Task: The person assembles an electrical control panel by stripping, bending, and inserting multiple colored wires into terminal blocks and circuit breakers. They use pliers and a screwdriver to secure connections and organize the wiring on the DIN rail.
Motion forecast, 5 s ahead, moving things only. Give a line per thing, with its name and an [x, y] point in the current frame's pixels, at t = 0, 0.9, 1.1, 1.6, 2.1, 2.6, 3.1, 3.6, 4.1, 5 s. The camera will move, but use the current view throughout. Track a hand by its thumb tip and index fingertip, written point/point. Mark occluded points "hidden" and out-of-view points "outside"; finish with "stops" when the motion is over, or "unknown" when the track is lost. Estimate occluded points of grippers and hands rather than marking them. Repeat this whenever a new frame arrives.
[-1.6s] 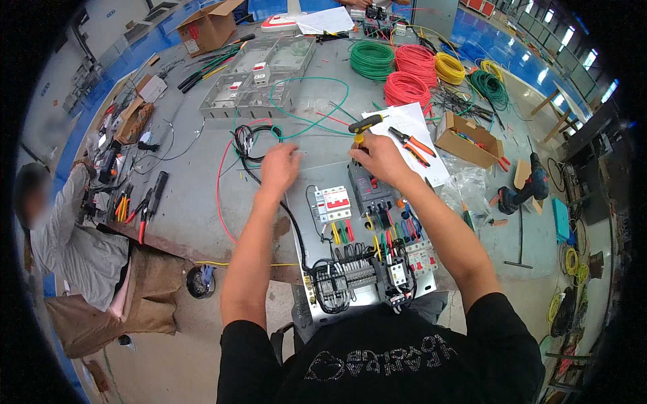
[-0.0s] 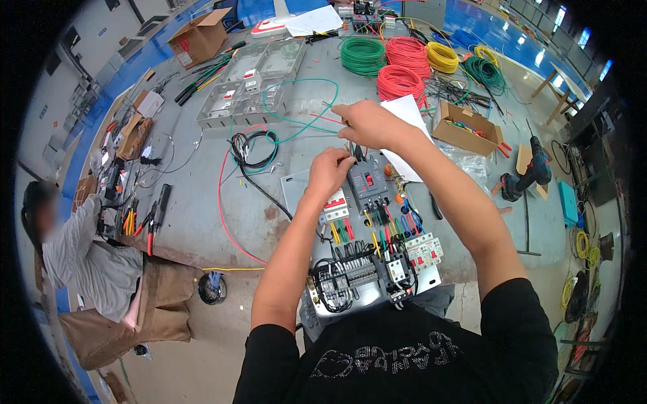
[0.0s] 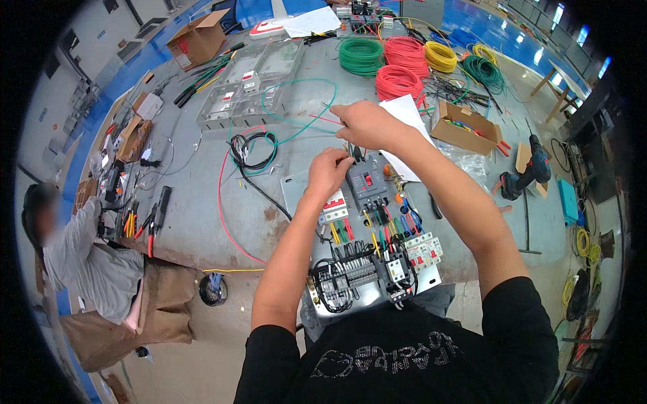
yellow and black T-handle hex key: [350, 131] [339, 137] [344, 139] [343, 143] [348, 161] [356, 139] [355, 141] [336, 140] [339, 138] [331, 142]
left hand: [351, 160]/[346, 157] [345, 155]/[341, 156] [347, 155]/[343, 159] [347, 157]/[342, 159] [355, 154]/[355, 148] [359, 158]/[352, 159] [357, 161]/[350, 165] [355, 162]/[350, 162] [348, 161]/[340, 167] [342, 162]/[335, 165]
right hand: [343, 134]/[340, 117] [322, 139]/[333, 119] [340, 107]/[356, 107] [338, 115]/[358, 123] [331, 179]/[322, 151] [327, 127]/[324, 106] [363, 145]/[361, 112] [317, 194]/[316, 159] [336, 157]/[349, 152] [330, 155]/[341, 153]

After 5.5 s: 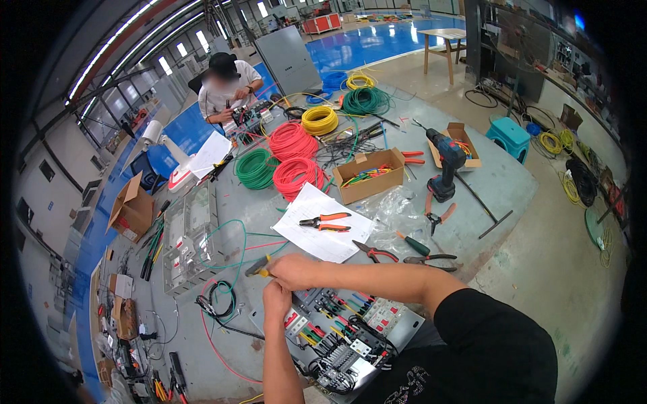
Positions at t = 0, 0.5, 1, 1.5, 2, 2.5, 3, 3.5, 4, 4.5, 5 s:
yellow and black T-handle hex key: [266, 273] [267, 267] [269, 268] [269, 270] [272, 273] [266, 261] [270, 265] [273, 264] [267, 265] [264, 265] [276, 256]
right hand: [278, 282]/[279, 275] [272, 281]/[281, 270] [273, 282]/[283, 277] [276, 275]/[285, 272] [275, 277]/[275, 273] [271, 275]/[280, 272] [276, 275]/[284, 270] [273, 276]/[282, 269] [274, 276]/[282, 269] [277, 277]/[280, 272] [281, 269]/[279, 266]

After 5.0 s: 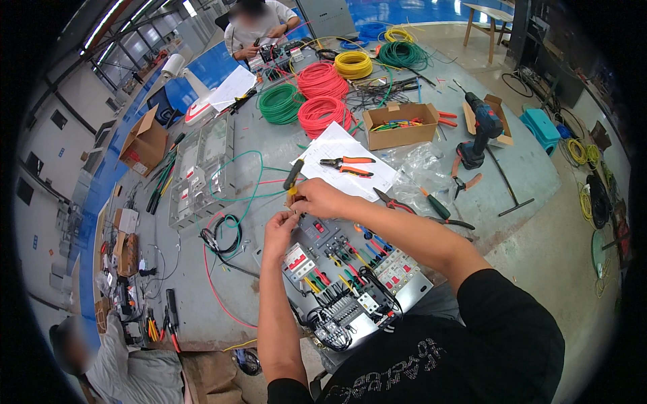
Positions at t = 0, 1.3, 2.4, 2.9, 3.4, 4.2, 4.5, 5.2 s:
yellow and black T-handle hex key: [293, 192] [376, 174] [384, 180] stops
left hand: [296, 215]/[297, 215] [339, 161]/[340, 166] [305, 196]/[299, 190] [302, 191]/[297, 196] [299, 181]/[299, 186] [298, 185]/[300, 194] [299, 184]/[301, 191] [312, 204]/[307, 202]
right hand: [296, 206]/[294, 203] [363, 179]/[363, 170] [312, 202]/[313, 200] [308, 201]/[312, 198] [313, 206]/[318, 205] [310, 208]/[314, 206] [309, 206]/[318, 205] [313, 202]/[317, 206]

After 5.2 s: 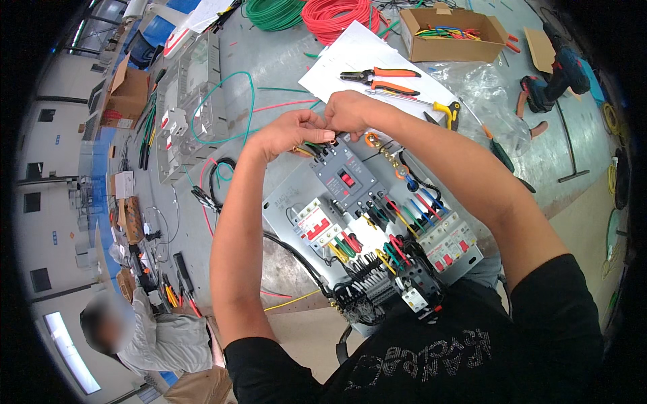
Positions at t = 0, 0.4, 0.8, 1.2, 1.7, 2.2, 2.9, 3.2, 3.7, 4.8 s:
short green wire: [315, 147] [315, 147] [315, 147] [315, 147] [315, 147] [315, 147] [311, 142] [310, 128] [314, 136] [323, 141]
left hand: [332, 136]/[325, 130] [328, 131]/[325, 130] [332, 132]/[327, 134] [331, 134]/[328, 137] [333, 136]/[324, 137] [305, 138]/[310, 125] [301, 130]/[297, 136] [305, 108]/[305, 116] [308, 122]/[313, 127] [323, 144]/[319, 137]
right hand: [333, 129]/[338, 133] [329, 131]/[336, 133] [331, 129]/[339, 133] [335, 125]/[337, 132] [332, 132]/[337, 132] [335, 126]/[330, 126] [327, 142]/[321, 133] [328, 137]/[333, 132] stops

